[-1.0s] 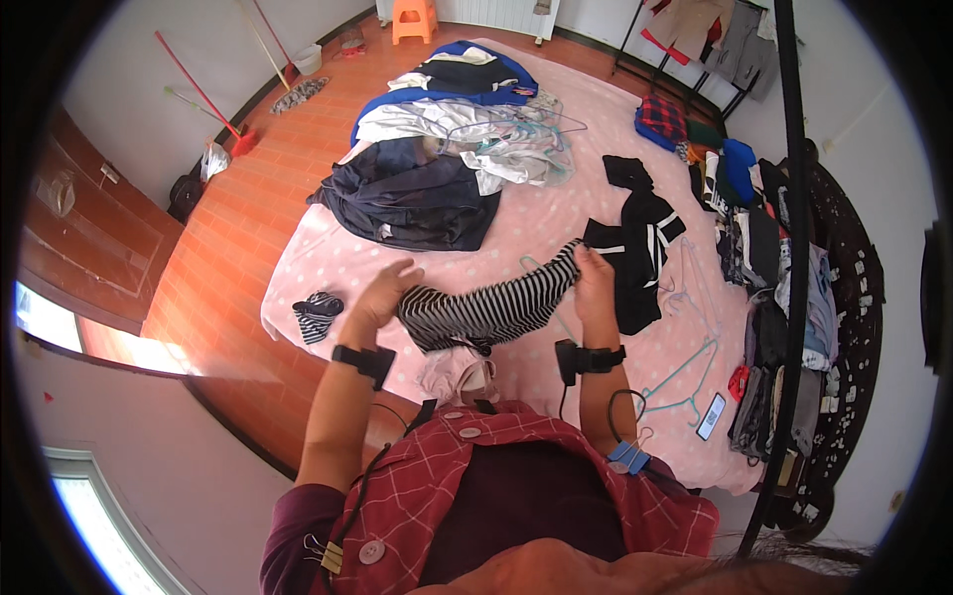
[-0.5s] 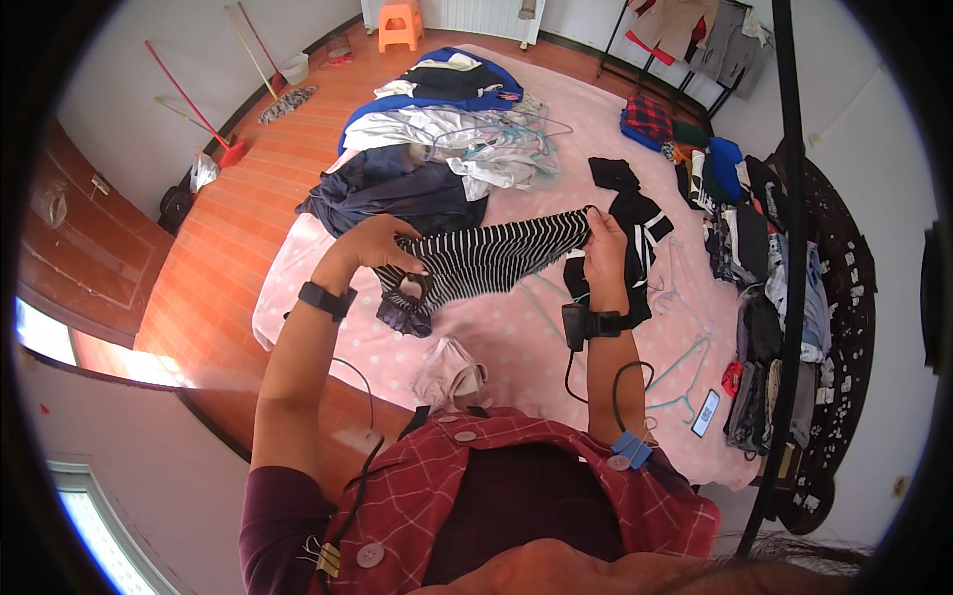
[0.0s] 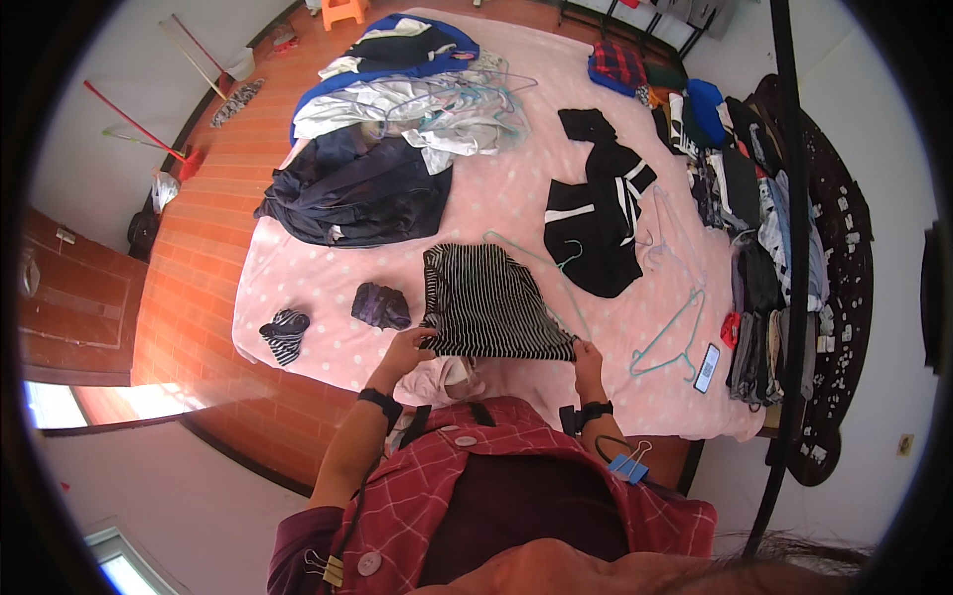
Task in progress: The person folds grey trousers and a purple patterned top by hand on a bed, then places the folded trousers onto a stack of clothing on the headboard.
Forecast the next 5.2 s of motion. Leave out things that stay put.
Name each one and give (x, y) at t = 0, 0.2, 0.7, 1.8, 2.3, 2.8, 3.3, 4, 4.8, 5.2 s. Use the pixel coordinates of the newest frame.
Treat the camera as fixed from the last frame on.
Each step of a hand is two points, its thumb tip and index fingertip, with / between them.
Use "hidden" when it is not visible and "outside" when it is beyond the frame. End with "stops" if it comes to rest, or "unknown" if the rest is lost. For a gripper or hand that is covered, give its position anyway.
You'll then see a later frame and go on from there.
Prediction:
black garment with thin white stripes: (488, 308) (487, 315) (481, 286) (468, 283) (479, 289) (498, 319) (471, 307) (481, 313) (479, 310) (464, 300)
left hand: (433, 354)/(436, 332) (430, 367)/(428, 340) (420, 267)/(416, 255) (442, 284)/(442, 281) (432, 279)/(432, 275) (471, 351)/(472, 341) (461, 334)/(465, 327) (466, 326)/(470, 325) (451, 312)/(465, 313) (460, 317)/(460, 320)
right hand: (576, 340)/(570, 342) (565, 352)/(565, 353) (559, 265)/(563, 262) (506, 299)/(506, 302) (531, 287)/(525, 285) (550, 325)/(548, 312) (458, 327)/(472, 305) (508, 308)/(517, 301) (500, 303)/(517, 294) (459, 306)/(464, 295)

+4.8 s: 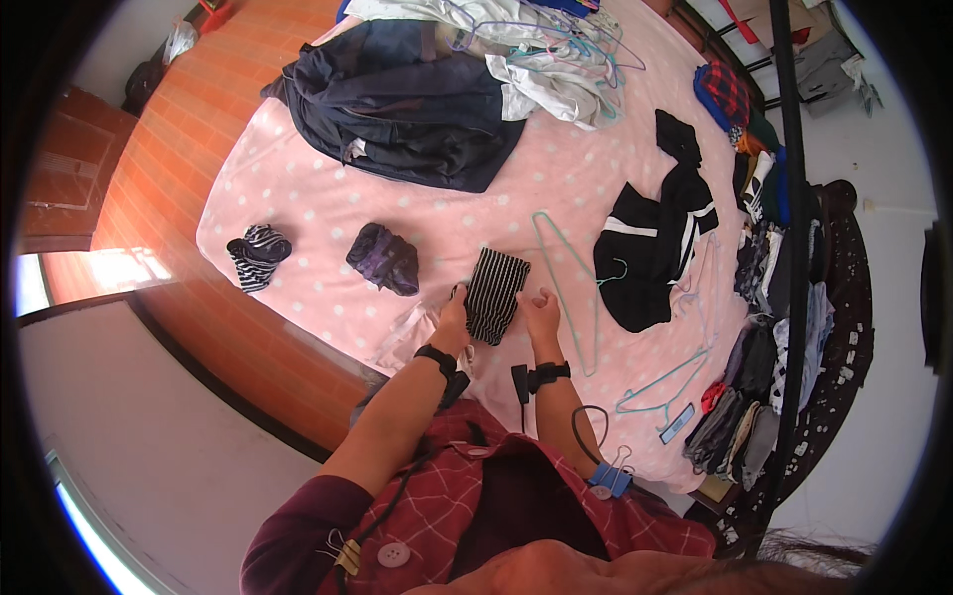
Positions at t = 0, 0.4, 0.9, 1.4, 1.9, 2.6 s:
black garment with thin white stripes: (494, 295) (485, 280) (377, 261) (393, 269) (440, 273) (504, 302)
purple patterned garment: (383, 259) (383, 259) (383, 259) (380, 302) (408, 306) hidden
black and white striped garment with dark trim: (258, 256) (258, 256) (258, 256) (270, 250) (166, 280) (350, 249)
left hand: (463, 287)/(477, 290) (473, 299)/(470, 298) (313, 328)/(315, 324) (282, 256)/(276, 255) (188, 213)/(214, 221) (280, 250)/(289, 258)
right hand: (521, 296)/(541, 290) (480, 290)/(487, 275) (385, 263)/(393, 234) (394, 275)/(406, 241) (438, 279)/(456, 253) (504, 305)/(531, 285)

